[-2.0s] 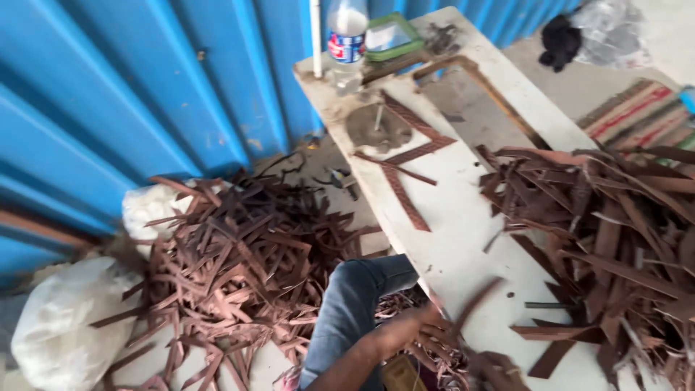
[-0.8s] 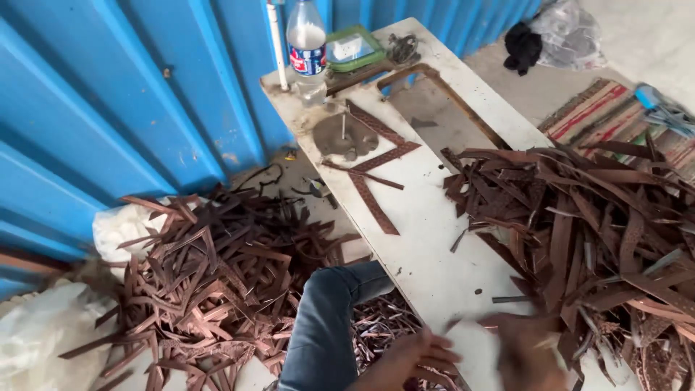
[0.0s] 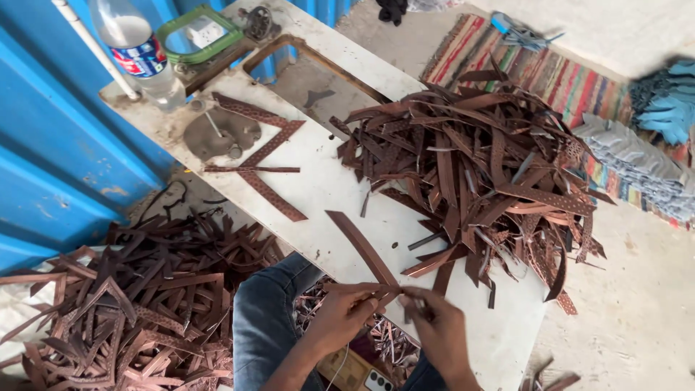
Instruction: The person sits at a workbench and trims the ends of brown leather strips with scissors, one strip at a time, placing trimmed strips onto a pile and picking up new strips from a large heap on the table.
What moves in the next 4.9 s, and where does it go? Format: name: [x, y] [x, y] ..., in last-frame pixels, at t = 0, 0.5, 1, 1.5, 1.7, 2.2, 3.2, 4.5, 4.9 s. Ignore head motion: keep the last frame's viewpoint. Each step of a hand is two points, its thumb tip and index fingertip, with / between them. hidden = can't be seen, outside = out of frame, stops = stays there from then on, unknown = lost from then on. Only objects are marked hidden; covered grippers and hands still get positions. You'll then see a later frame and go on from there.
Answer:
small metal thread snips: [410, 303] [373, 325] [398, 298] [381, 272] [394, 274] [383, 287] [376, 278] stops
brown V-shaped leather strip: [386, 280] [365, 261] [355, 260] [366, 257] [362, 262] stops
left hand: [376, 301]/[385, 292] [359, 262]/[364, 257] [337, 268]/[351, 250] [350, 278]/[365, 263] [349, 277]/[360, 260] [365, 271]/[363, 269] [363, 273]/[360, 272] [357, 266]/[357, 265] [349, 263]/[351, 264]
right hand: [407, 302]/[410, 287] [368, 327]/[367, 313] [386, 292]/[392, 277] [384, 268]/[382, 252] [387, 275]/[396, 269] [378, 287]/[389, 285] [379, 286]/[390, 287] [375, 282]/[387, 282] [375, 280]/[386, 285]

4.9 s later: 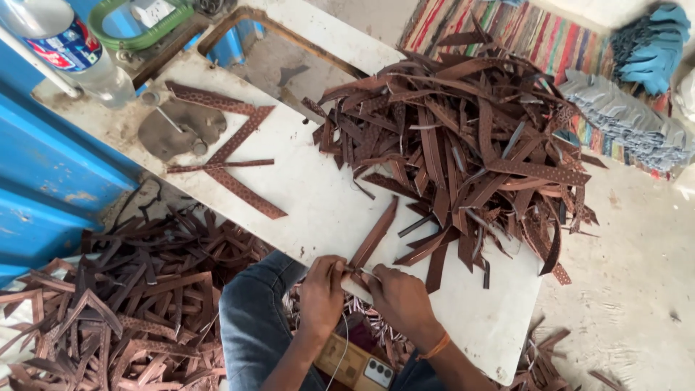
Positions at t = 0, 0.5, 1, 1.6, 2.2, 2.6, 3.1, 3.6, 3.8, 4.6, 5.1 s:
small metal thread snips: [368, 275] [359, 272] [362, 272] [364, 272] [372, 286] [383, 313] [407, 305] [437, 296] [450, 291] [394, 293] [392, 261]
brown V-shaped leather strip: [356, 264] [357, 263] [356, 264] [360, 263] [365, 269] [368, 293] hidden hidden hidden hidden hidden
brown V-shaped leather strip: [510, 168] [510, 168] [510, 168] [510, 168] [510, 168] [510, 168] [532, 185] [437, 299] [379, 279] [340, 256] [356, 259]
left hand: [340, 262]/[342, 263] [339, 262]/[342, 264] [343, 267]/[344, 267] [341, 266]/[345, 268] [333, 268]/[343, 271] [286, 291]/[291, 289] [309, 314]/[313, 307] [393, 324]/[378, 288] [360, 281]/[379, 273] [338, 259]/[335, 240] [363, 274]/[354, 267]
right hand: [368, 279]/[380, 283] [360, 279]/[373, 282] [360, 279]/[375, 279] [365, 278]/[376, 275] [363, 287]/[373, 284] [374, 330]/[364, 308] [507, 215]/[515, 192] [473, 298]/[461, 281] [435, 285]/[423, 267] [394, 297]/[393, 276] [395, 265]/[389, 250]

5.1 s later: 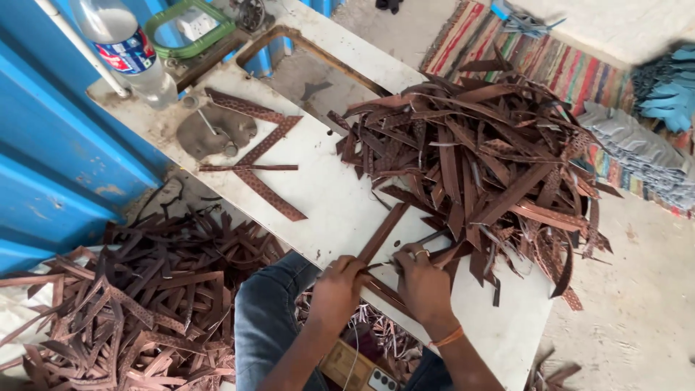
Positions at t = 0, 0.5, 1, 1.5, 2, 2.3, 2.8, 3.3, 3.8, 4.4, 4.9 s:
small metal thread snips: [397, 266] [379, 281] [379, 276] [372, 271] [374, 271] [373, 274] [375, 277] [373, 278] [373, 275] [367, 273] [366, 273]
left hand: [369, 277]/[360, 269] [360, 267]/[359, 268] [361, 268]/[361, 263] [359, 269]/[361, 265] [358, 274]/[359, 266] [359, 277]/[360, 269] [353, 270]/[355, 272] [353, 270]/[355, 273] [355, 269]/[358, 272] [350, 271]/[350, 272] [348, 272]/[348, 271]
right hand: [401, 270]/[395, 255] [374, 284]/[388, 281] [377, 281]/[390, 284] [376, 279]/[387, 282] [377, 279]/[389, 280] [377, 280]/[389, 283] [376, 283]/[389, 285] [376, 282]/[388, 284] [374, 280]/[387, 283] [370, 278]/[382, 280] [368, 277]/[381, 278]

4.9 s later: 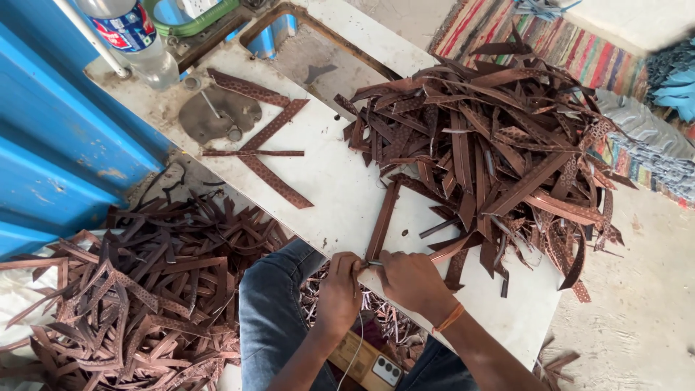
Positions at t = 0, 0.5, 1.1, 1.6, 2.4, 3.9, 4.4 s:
small metal thread snips: [374, 263] [379, 279] [411, 268] [378, 264] [364, 260] hidden hidden
left hand: [356, 261]/[356, 260] [345, 269]/[352, 268] [359, 247]/[362, 241] [353, 253]/[353, 256] [347, 255]/[349, 259] [305, 306]/[308, 301] [475, 208]/[462, 209]
right hand: [376, 267]/[389, 267] [382, 284]/[384, 281] [396, 270]/[410, 257] [375, 269]/[389, 267] [372, 265]/[382, 265] [429, 263]/[427, 238] [513, 211]/[524, 190]

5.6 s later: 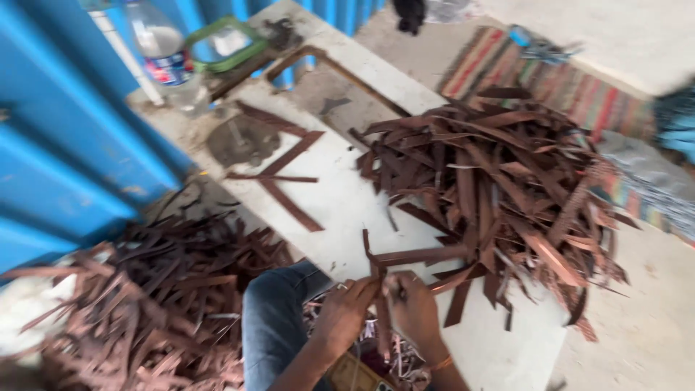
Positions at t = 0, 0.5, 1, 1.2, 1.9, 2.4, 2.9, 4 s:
small metal thread snips: [397, 291] [409, 287] [434, 308] [447, 306] [428, 320] [420, 317] [413, 309] [409, 308]
brown V-shaped leather strip: [379, 264] [369, 279] [390, 285] [400, 292] [395, 292] [391, 288] [401, 294] [398, 297]
left hand: [365, 306]/[379, 290] [371, 298]/[368, 294] [393, 299]/[386, 288] [402, 303]/[395, 291] [393, 299]/[386, 294] [387, 303]/[391, 295] [397, 299]/[398, 293] [389, 297]/[392, 297]
right hand: [387, 285]/[390, 279] [398, 285]/[401, 280] [423, 302]/[425, 298] [430, 301]/[436, 305] [422, 319]/[428, 311] [411, 322]/[420, 314] [415, 317]/[427, 310] [413, 314]/[421, 316]

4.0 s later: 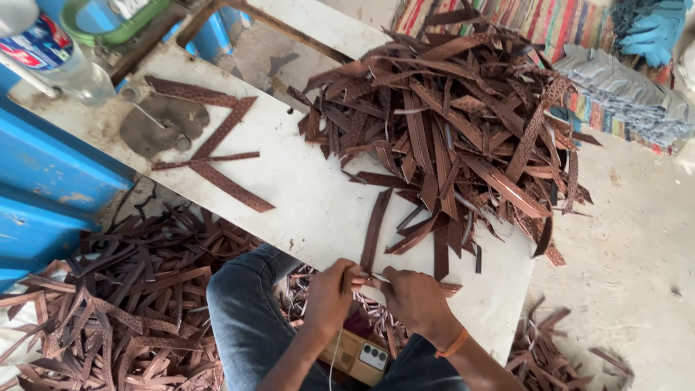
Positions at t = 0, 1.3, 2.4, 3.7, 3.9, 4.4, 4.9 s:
small metal thread snips: [379, 278] [369, 276] [367, 277] [361, 277] [358, 278] [379, 302] [385, 294]
brown V-shaped leather strip: [366, 268] [362, 267] [361, 270] [361, 267] [358, 270] [358, 283] hidden
left hand: [357, 270]/[361, 270] [348, 277]/[350, 272] [351, 294]/[349, 280] [337, 268]/[339, 274] [335, 272]/[340, 274] [250, 284]/[265, 289] [331, 284]/[334, 278]
right hand: [383, 284]/[391, 284] [373, 281]/[382, 280] [372, 283]/[382, 277] [365, 286]/[376, 283] [358, 283]/[371, 282] [375, 309]/[380, 287] [398, 235]/[401, 217]

